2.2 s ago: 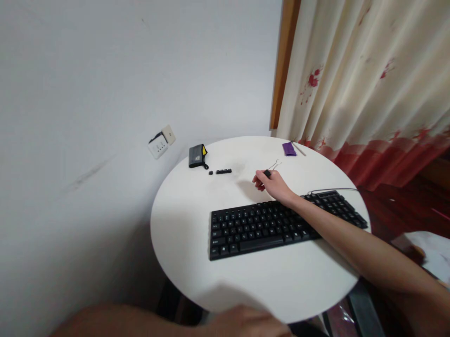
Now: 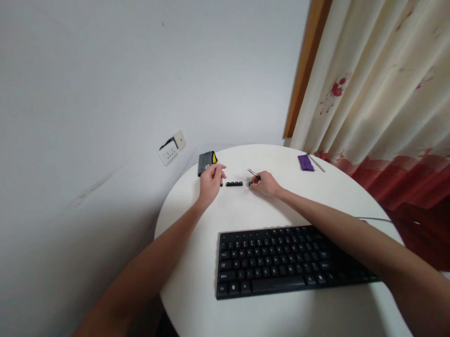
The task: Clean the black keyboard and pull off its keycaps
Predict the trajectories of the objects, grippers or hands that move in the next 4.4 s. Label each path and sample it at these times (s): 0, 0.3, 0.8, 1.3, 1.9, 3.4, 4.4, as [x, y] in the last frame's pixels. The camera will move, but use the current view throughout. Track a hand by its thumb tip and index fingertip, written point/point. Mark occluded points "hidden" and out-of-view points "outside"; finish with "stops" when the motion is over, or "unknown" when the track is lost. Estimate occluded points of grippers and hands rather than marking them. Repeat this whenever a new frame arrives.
black-handled wire keycap puller: [257, 178] [257, 176] [256, 178] [255, 177] [268, 160] [278, 212] [283, 198]
left hand: [223, 165]/[227, 168] [222, 168]/[227, 173] [222, 169]/[228, 174] [225, 169]/[230, 176] [221, 167]/[226, 174] [269, 221]/[270, 227] [273, 217]/[275, 211]
right hand: [252, 185]/[252, 184] [250, 184]/[250, 183] [250, 186]/[249, 184] [249, 186]/[249, 183] [262, 162]/[258, 169] [271, 216]/[275, 225] [276, 199]/[273, 207]

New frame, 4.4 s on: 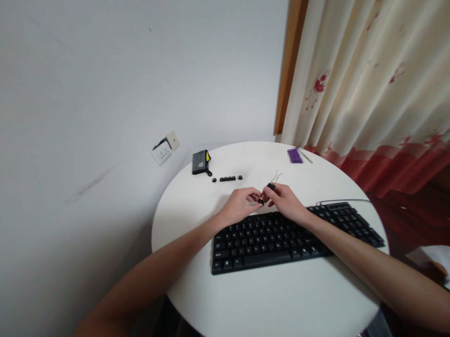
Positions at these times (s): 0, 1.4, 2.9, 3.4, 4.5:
black-handled wire keycap puller: [271, 186] [272, 185] [278, 191] [275, 191] [253, 172]
black keycap: [261, 200] [261, 200] [257, 190] [255, 191] [245, 177]
left hand: [263, 205]/[264, 200] [261, 203]/[266, 200] [259, 194]/[258, 188] [255, 189]/[254, 182] [212, 163]/[217, 161]
right hand: [264, 188]/[262, 196] [265, 186]/[264, 195] [262, 194]/[258, 188] [259, 193]/[256, 190] [248, 179]/[247, 177]

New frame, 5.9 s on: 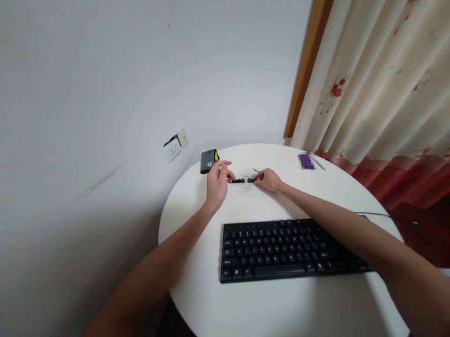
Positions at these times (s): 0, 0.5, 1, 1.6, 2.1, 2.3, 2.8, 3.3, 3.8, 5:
black-handled wire keycap puller: [261, 174] [268, 168] [278, 166] [267, 172] [266, 173] [267, 172] [288, 181] [285, 201] [285, 206] [287, 196]
left hand: [227, 165]/[232, 164] [226, 169]/[230, 164] [230, 172]/[234, 166] [229, 172]/[233, 166] [230, 172]/[234, 166] [230, 172]/[233, 166] [231, 173]/[235, 167] [238, 174]/[243, 173] [240, 176]/[246, 175] [274, 211]/[272, 203]
right hand: [256, 183]/[255, 180] [261, 174]/[260, 171] [274, 168]/[268, 173] [263, 175]/[258, 178] [262, 175]/[258, 178] [264, 174]/[259, 177] [282, 174]/[279, 181] [282, 205]/[280, 209] [278, 211]/[280, 218] [276, 196]/[275, 206]

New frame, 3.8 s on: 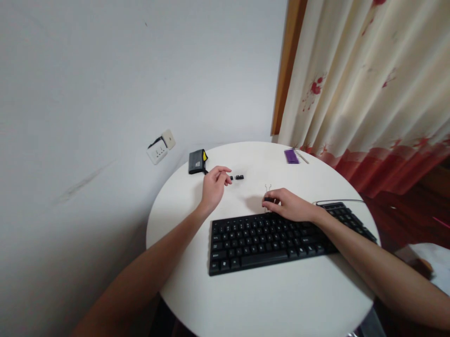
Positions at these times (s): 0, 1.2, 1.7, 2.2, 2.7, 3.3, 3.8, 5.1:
black-handled wire keycap puller: [269, 199] [271, 190] [271, 190] [272, 189] [272, 189] [271, 190] [275, 187] [273, 196]
black keycap: hidden [260, 204] [257, 203] [258, 201] [258, 204] [259, 204] [255, 194] [257, 195]
left hand: [226, 174]/[231, 172] [259, 205]/[258, 197] [259, 208]/[257, 203] [260, 206]/[265, 203] [259, 207]/[263, 204] [261, 207]/[264, 204] [258, 198]/[258, 193] [257, 195]/[260, 194]
right hand: [263, 205]/[265, 211] [260, 190]/[260, 200] [260, 189]/[259, 200] [261, 188]/[259, 198] [261, 189]/[258, 198] [261, 191]/[259, 198] [266, 187]/[259, 189] [257, 200]/[256, 198]

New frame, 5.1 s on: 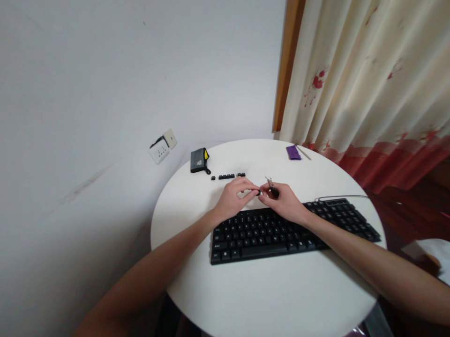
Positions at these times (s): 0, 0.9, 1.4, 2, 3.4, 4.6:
black-handled wire keycap puller: [274, 192] [270, 165] [254, 170] [254, 170] [282, 171] [275, 191]
black keycap: [258, 192] [256, 166] [248, 175] stops
left hand: [258, 192]/[261, 191] [215, 162]/[226, 163] [213, 162]/[224, 164] [215, 162]/[226, 167] [220, 164]/[229, 170] [226, 166]/[234, 171]
right hand: [259, 196]/[258, 195] [257, 170]/[257, 167] [249, 176]/[249, 175] [250, 177]/[249, 175] [277, 164]/[271, 173] [267, 196]/[270, 205]

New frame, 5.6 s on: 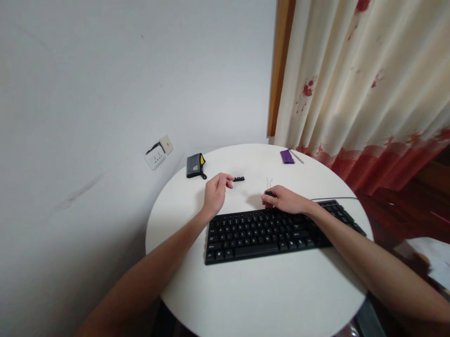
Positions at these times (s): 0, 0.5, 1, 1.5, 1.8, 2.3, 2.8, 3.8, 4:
black keycap: hidden hidden hidden hidden [268, 210] [255, 198] stops
left hand: [226, 174]/[233, 180] [227, 174]/[235, 182] [229, 176]/[236, 183] [229, 176]/[237, 183] [229, 176]/[237, 183] [255, 202]/[255, 195] stops
right hand: [261, 198]/[266, 207] [261, 196]/[265, 206] [261, 195]/[264, 206] [262, 200]/[264, 209] [261, 195]/[263, 205] [257, 187]/[253, 196] stops

